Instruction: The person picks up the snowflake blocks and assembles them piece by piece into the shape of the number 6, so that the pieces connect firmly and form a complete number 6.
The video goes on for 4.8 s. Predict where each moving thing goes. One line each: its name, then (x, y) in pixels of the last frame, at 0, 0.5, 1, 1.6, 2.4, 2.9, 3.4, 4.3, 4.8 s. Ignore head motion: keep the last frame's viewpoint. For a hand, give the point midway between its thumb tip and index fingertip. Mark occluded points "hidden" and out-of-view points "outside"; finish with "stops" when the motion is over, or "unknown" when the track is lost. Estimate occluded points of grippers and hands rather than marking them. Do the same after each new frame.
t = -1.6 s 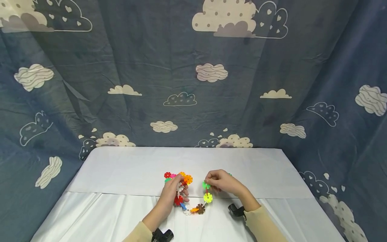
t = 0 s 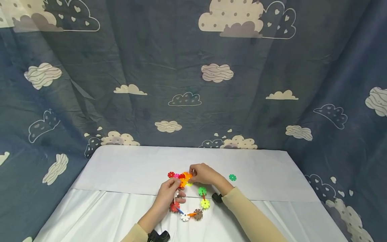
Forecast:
green snowflake block: (232, 177) (232, 177) (232, 177) (232, 177) (232, 177) (232, 177) (232, 177) (200, 180) (198, 181)
left hand: (187, 180) (189, 182) (190, 183) (190, 180) (195, 180) (194, 181) (196, 181) (197, 176) (198, 177)
right hand: (196, 179) (200, 183) (196, 184) (200, 178) (204, 182) (200, 183) (233, 172) (206, 182) (205, 183)

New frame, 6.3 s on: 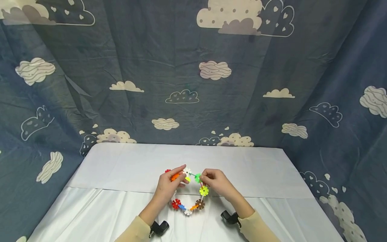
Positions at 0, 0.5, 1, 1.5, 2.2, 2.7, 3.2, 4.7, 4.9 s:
multicolored snowflake block assembly: (200, 204) (200, 204) (196, 204) (186, 216) (175, 212) (173, 214) (174, 215) (166, 217) (167, 214)
orange snowflake block: hidden hidden (192, 169) (195, 183) (197, 187) (201, 196) (202, 197) (194, 201) (196, 200)
white snowflake block: (187, 172) (186, 172) (198, 169) (200, 185) (201, 192) (203, 202) (204, 204) (195, 208) (197, 206)
green snowflake block: (193, 175) (191, 175) (202, 175) (202, 192) (200, 199) (200, 209) (201, 210) (192, 214) (194, 212)
yellow snowflake block: (187, 180) (187, 180) (187, 180) hidden hidden (199, 180) (196, 183) (188, 185) (190, 183)
red snowflake block: (179, 175) (179, 175) (179, 175) (179, 175) hidden hidden hidden (194, 174) (201, 180)
left hand: (193, 170) (191, 169) (187, 175) (184, 183) (188, 176) (193, 181) (195, 183) (189, 184) (190, 182)

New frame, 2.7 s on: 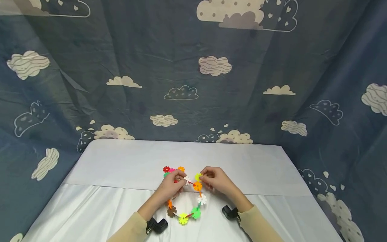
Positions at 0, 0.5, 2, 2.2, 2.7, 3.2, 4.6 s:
multicolored snowflake block assembly: (172, 212) (172, 212) (164, 214) (166, 211) (167, 212) (166, 214) (164, 206)
orange snowflake block: (200, 194) (201, 195) (193, 199) (195, 197) (195, 198) (196, 200) (192, 193)
white snowflake block: (202, 200) (203, 201) (194, 206) (195, 204) (197, 204) (196, 207) (193, 200)
green snowflake block: (199, 206) (200, 208) (191, 212) (192, 210) (194, 211) (193, 214) (190, 206)
yellow snowflake block: (198, 177) (195, 181) (187, 183) (189, 181) (189, 182) (189, 183) hidden
red snowflake block: hidden hidden (192, 171) (200, 178) (196, 183) (195, 184) (191, 176)
orange snowflake block: (181, 169) (181, 169) (181, 169) (181, 169) (181, 169) (181, 169) (196, 169)

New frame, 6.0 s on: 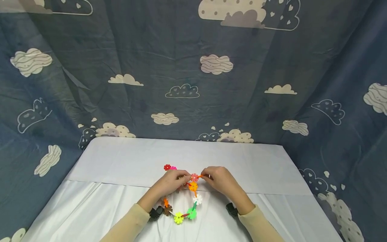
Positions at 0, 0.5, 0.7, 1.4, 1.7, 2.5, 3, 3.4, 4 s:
multicolored snowflake block assembly: (167, 210) (169, 210) (170, 209) (161, 208) (160, 207) (158, 213) (160, 211) stops
orange snowflake block: (196, 194) (197, 194) (199, 196) (192, 198) (191, 200) (181, 191) (182, 189) (184, 190) (185, 191)
white snowflake block: (198, 200) (199, 199) (200, 202) (192, 205) (191, 206) (182, 197) (183, 196) (185, 196) (188, 197)
green snowflake block: (195, 206) (196, 206) (197, 208) (188, 211) (187, 211) (182, 202) (183, 202) (185, 202) (187, 204)
yellow snowflake block: hidden hidden (191, 180) (186, 181) (185, 183) (170, 177) hidden hidden hidden
red snowflake block: (194, 177) (195, 177) (197, 178) (192, 181) (192, 183) (176, 173) (179, 175) (180, 176) (182, 176)
orange snowflake block: (200, 176) (200, 176) (203, 176) (198, 180) (198, 182) (183, 171) (184, 169) stops
white snowflake block: hidden hidden hidden (179, 173) (179, 173) (183, 174) (186, 175) (193, 166) (191, 168)
left hand: (197, 179) (196, 177) (188, 171) (175, 185) (183, 178) (189, 173) (189, 169) (190, 169) (192, 171)
right hand: (207, 177) (207, 177) (208, 177) (204, 182) (204, 182) (192, 168) (194, 173) (201, 168) (198, 168)

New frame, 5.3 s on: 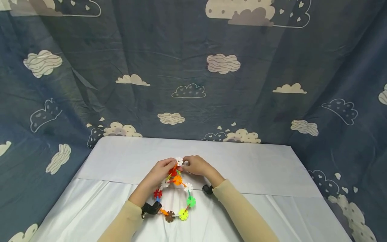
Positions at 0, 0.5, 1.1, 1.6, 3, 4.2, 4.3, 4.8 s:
multicolored snowflake block assembly: (170, 216) (170, 216) (171, 217) (179, 223) (180, 225) (186, 226) stops
orange snowflake block: (183, 184) (183, 184) (185, 185) (192, 189) stops
white snowflake block: (188, 188) (188, 187) (189, 188) (197, 192) stops
green snowflake block: (190, 194) (190, 194) (191, 195) (199, 199) (198, 200) (200, 198) stops
yellow snowflake block: (169, 178) (169, 177) (170, 179) (177, 184) (175, 185) (175, 188) stops
red snowflake block: (173, 172) (172, 172) (174, 173) (181, 177) (179, 178) (179, 181) stops
orange snowflake block: (176, 167) (175, 167) (177, 167) (183, 171) (181, 173) (181, 176) (181, 176) hidden
white snowflake block: (180, 161) (178, 161) (180, 162) (187, 165) (186, 168) (184, 169) (183, 169) (181, 167)
pink snowflake block: hidden (185, 172) (194, 163) (194, 165) (191, 166) stops
yellow snowflake block: (184, 172) (184, 172) (184, 172) (184, 172) (184, 172) (189, 173) (190, 172) (194, 165)
left hand: (184, 162) (180, 159) (186, 162) (192, 166) stops
right hand: (187, 164) (193, 170) (201, 164) (202, 166) (197, 166) (194, 175) (196, 173) (201, 165)

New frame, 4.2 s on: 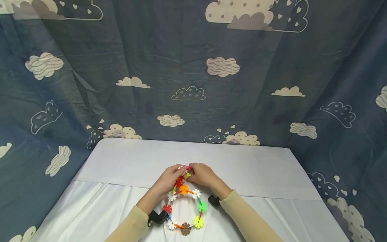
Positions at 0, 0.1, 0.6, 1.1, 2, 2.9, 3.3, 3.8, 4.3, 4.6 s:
multicolored snowflake block assembly: (186, 229) (185, 229) (187, 230) (187, 230) (188, 225) (195, 226) (199, 230) stops
green snowflake block: (200, 200) (199, 200) (201, 201) (201, 202) (194, 194) (199, 195) (203, 199) (204, 199) (203, 200) (200, 198)
yellow snowflake block: (175, 190) (175, 190) (175, 192) (175, 192) (169, 190) (173, 194) (177, 197) (178, 197) (178, 199) (175, 201)
red snowflake block: (179, 183) (179, 183) (180, 184) (179, 185) (170, 182) (173, 187) (177, 190) (178, 190) (178, 192) (173, 193)
orange snowflake block: (181, 178) (181, 178) hidden hidden hidden (175, 181) (179, 184) (179, 184) (178, 186) (174, 187)
white snowflake block: (183, 171) (182, 171) (180, 169) (181, 170) hidden hidden hidden hidden (179, 179) (177, 182)
pink snowflake block: (188, 168) (187, 168) (188, 169) (188, 170) hidden (176, 167) hidden hidden hidden hidden
yellow snowflake block: (189, 175) (190, 174) (194, 166) (193, 169) (181, 163) (183, 166) (187, 169) (187, 168) (185, 169) (178, 167)
left hand: (193, 168) (193, 168) (193, 169) (193, 171) (185, 163) (187, 164) (191, 167) (191, 167) (190, 168) (188, 170)
right hand: (194, 177) (196, 175) (201, 167) (200, 169) (191, 165) (195, 167) (199, 168) (199, 168) (197, 169) (192, 168)

